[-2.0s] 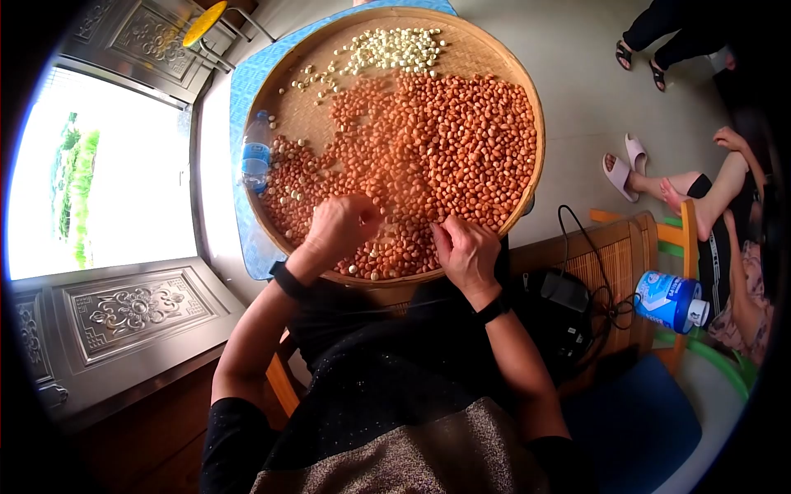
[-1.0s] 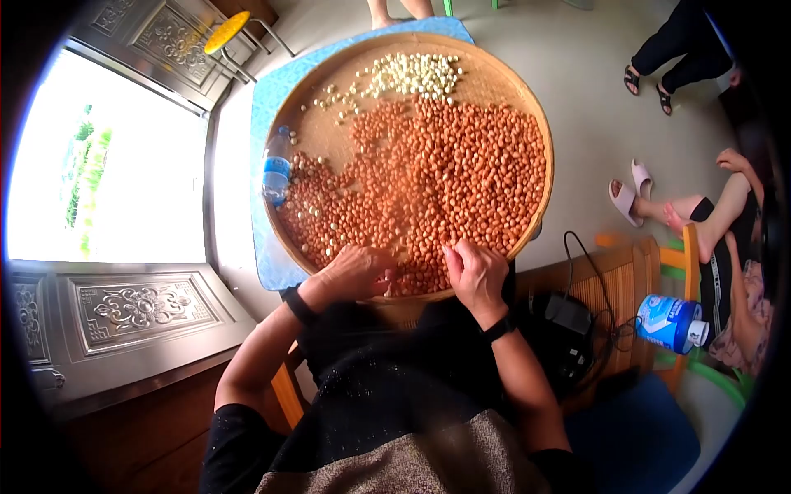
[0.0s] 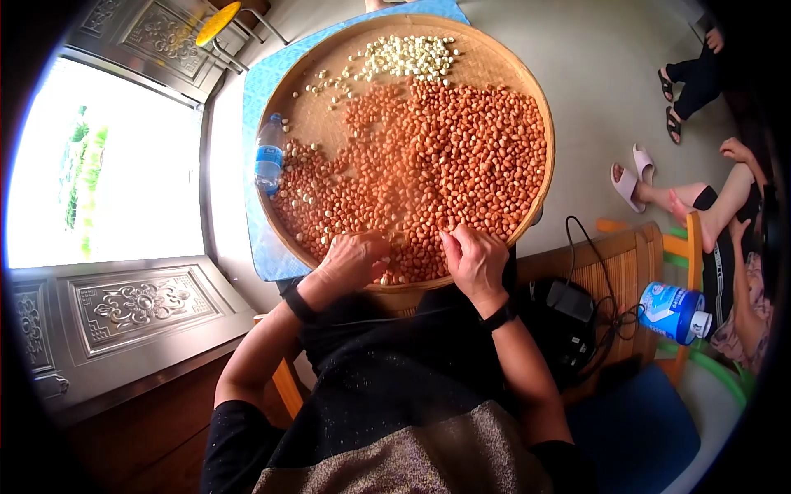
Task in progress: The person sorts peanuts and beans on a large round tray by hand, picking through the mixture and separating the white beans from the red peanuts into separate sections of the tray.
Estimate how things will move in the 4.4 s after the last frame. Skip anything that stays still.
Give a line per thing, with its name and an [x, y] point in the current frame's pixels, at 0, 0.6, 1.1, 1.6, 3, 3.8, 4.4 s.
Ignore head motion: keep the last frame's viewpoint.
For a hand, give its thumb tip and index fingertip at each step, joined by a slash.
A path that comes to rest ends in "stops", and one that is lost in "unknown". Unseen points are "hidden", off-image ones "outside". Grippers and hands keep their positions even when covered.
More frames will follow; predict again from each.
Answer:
left hand: [384, 261]/[382, 255] [324, 161]/[321, 152] [372, 255]/[370, 254] [398, 258]/[403, 252] [414, 275]/[414, 267] [363, 240]/[369, 231] [380, 279]/[391, 277]

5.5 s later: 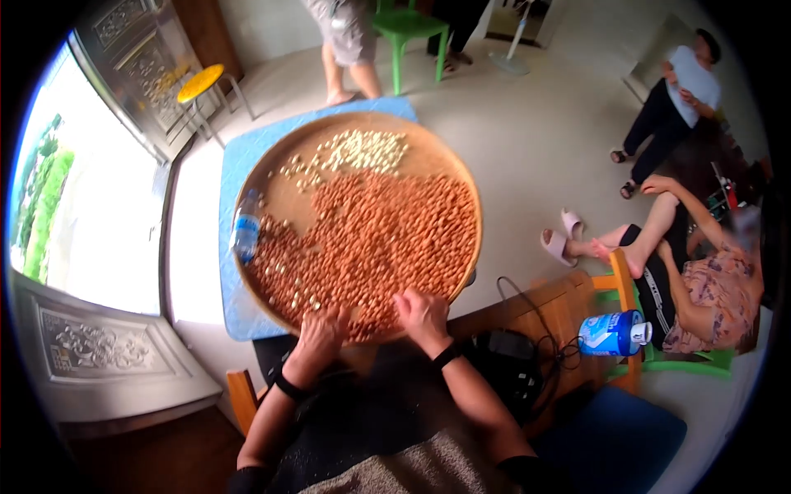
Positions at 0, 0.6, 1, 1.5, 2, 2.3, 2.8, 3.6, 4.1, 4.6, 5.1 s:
left hand: [341, 326]/[343, 317] [317, 301]/[321, 295] [329, 331]/[329, 328] [299, 243]/[295, 233] [318, 307]/[317, 295] [316, 304]/[315, 300] [311, 282]/[308, 281] [293, 240]/[293, 238] [308, 207]/[304, 206] [365, 181]/[362, 176] [372, 156]/[365, 148]

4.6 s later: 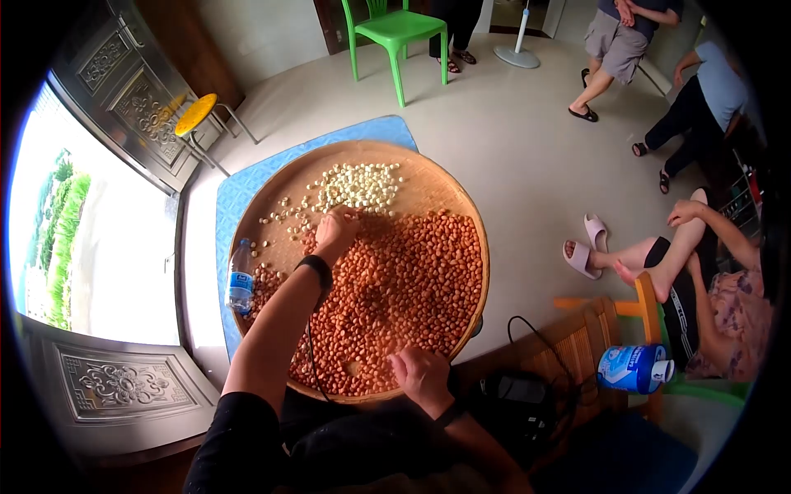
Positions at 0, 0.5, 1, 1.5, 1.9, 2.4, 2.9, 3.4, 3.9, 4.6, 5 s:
left hand: [357, 224]/[355, 217] [362, 196]/[354, 186] [385, 230]/[389, 225] [234, 410]/[235, 394] outside outside outside outside outside/[172, 488] [295, 360]/[292, 356] [291, 353]/[291, 345]

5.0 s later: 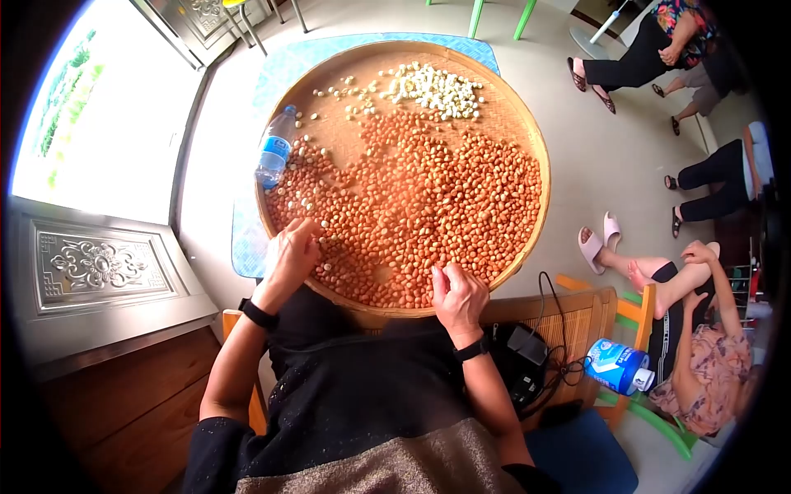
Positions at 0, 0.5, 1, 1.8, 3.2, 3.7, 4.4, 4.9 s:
red peanuts: [407, 200] [407, 200] [407, 200] [407, 200] [428, 201] [435, 199] [436, 194] [435, 203]
left hand: [314, 243]/[316, 234] [320, 242]/[320, 240] [322, 220]/[319, 223] [356, 95]/[343, 97] [444, 169]/[451, 157] [448, 119]/[448, 126] [459, 154]/[461, 137] [485, 164]/[490, 144]

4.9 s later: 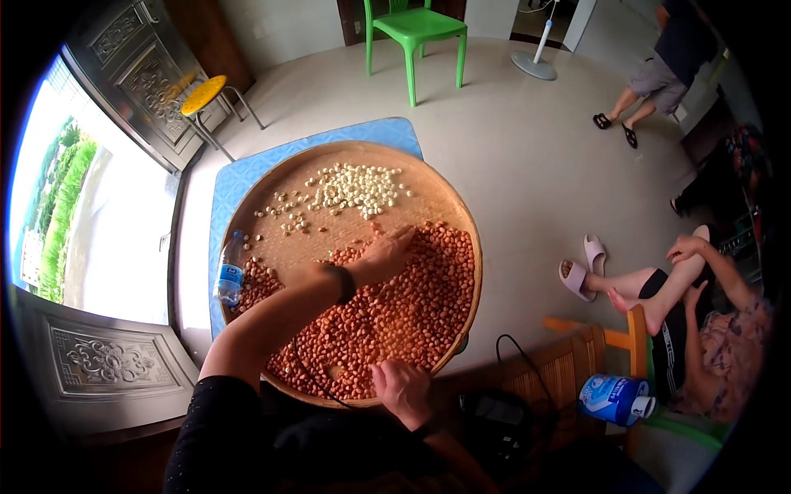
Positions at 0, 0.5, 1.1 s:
left hand: [411, 254]/[416, 230] [332, 246]/[328, 224] [312, 249]/[315, 237]

